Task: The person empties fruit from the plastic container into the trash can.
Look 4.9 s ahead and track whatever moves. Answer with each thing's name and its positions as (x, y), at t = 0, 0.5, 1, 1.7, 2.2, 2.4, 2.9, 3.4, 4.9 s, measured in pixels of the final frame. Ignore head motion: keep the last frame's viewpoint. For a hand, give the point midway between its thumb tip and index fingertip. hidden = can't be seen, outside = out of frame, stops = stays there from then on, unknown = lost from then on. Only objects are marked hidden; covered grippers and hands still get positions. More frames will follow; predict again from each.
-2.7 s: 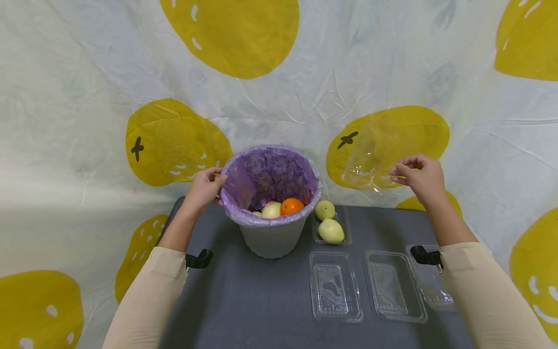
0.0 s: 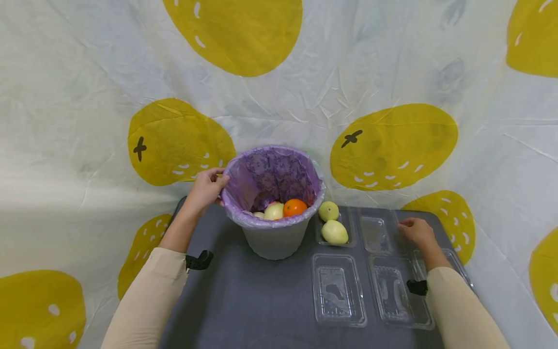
clear plastic container: (336, 227) (336, 227) (336, 227) (336, 227) (336, 227) (336, 227) (334, 228) (334, 228) (355, 227)
round yellow-green pear: (329, 211) (329, 211) (329, 211) (329, 211) (329, 211) (329, 211) (329, 212) (328, 213) (346, 208)
oval pale yellow pear: (335, 233) (335, 233) (335, 233) (335, 233) (335, 233) (335, 233) (334, 234) (333, 235) (352, 232)
right hand: (409, 226) (402, 217) (382, 218) (363, 217) (358, 219) (355, 223) (355, 227) (355, 224) (376, 217)

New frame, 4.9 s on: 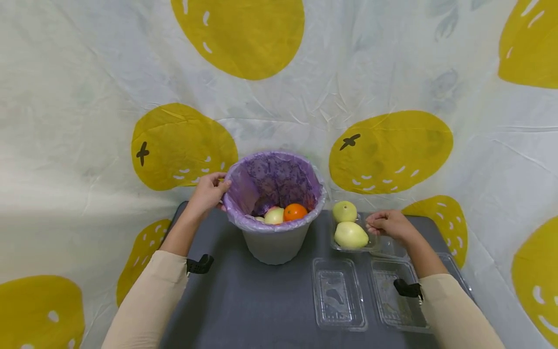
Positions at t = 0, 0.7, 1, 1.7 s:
clear plastic container: (353, 231) (364, 210) (363, 195) (357, 173)
round yellow-green pear: (344, 212) (353, 192) (351, 180) (345, 157)
oval pale yellow pear: (350, 236) (361, 218) (360, 206) (354, 183)
right hand: (374, 221) (386, 201) (386, 189) (380, 167)

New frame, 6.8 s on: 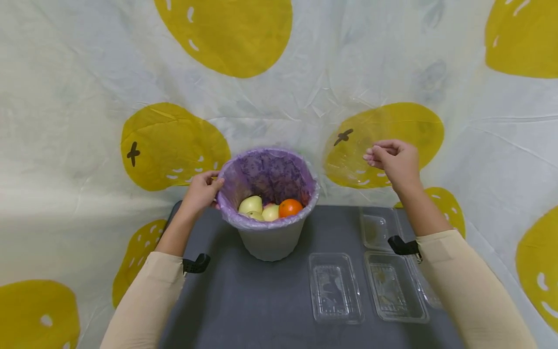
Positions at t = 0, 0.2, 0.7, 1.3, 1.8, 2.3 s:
clear plastic container: hidden (358, 155) (351, 191) (335, 225) (332, 228) (329, 229)

